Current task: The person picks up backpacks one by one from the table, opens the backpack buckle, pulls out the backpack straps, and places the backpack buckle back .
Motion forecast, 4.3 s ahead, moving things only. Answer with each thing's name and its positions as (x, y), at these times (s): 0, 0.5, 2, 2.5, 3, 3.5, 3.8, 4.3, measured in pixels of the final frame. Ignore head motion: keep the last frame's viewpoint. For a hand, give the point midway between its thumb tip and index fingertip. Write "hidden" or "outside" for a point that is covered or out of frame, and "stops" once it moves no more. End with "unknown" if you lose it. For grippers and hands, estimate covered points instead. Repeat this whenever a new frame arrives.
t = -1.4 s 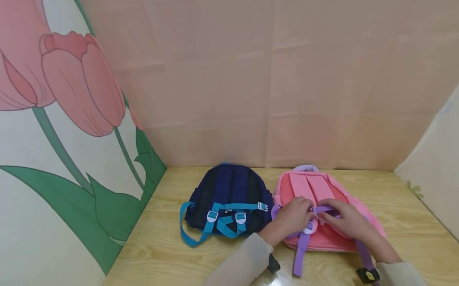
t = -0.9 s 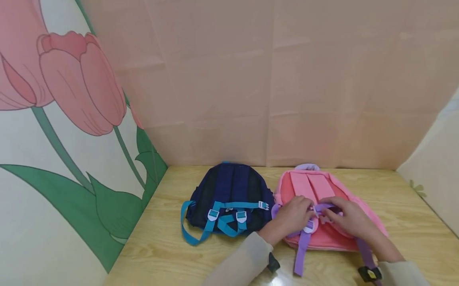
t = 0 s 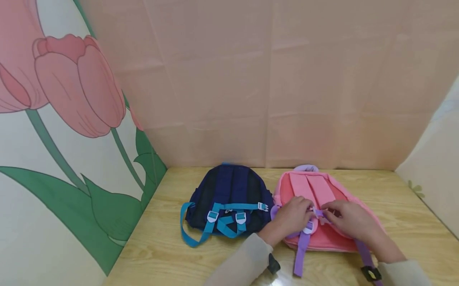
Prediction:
pink backpack's purple chest strap: (319, 212) (319, 212) (321, 212) (321, 211) (323, 212) (325, 212) stops
right hand: (330, 212) (324, 213) (333, 215) (335, 214) (338, 213) (341, 214) (343, 215) (348, 216)

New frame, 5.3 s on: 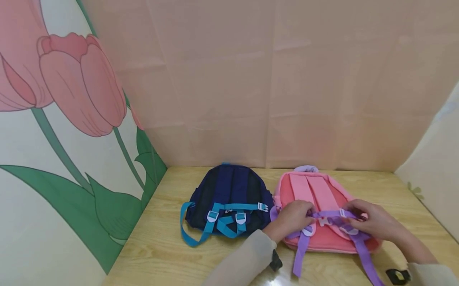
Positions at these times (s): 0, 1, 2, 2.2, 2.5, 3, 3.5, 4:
pink backpack's purple chest strap: (333, 213) (334, 211) (337, 212) (339, 212) (341, 211) stops
right hand: (353, 216) (352, 213) (356, 214) (359, 214) (362, 213) (363, 212) (366, 212) (370, 213)

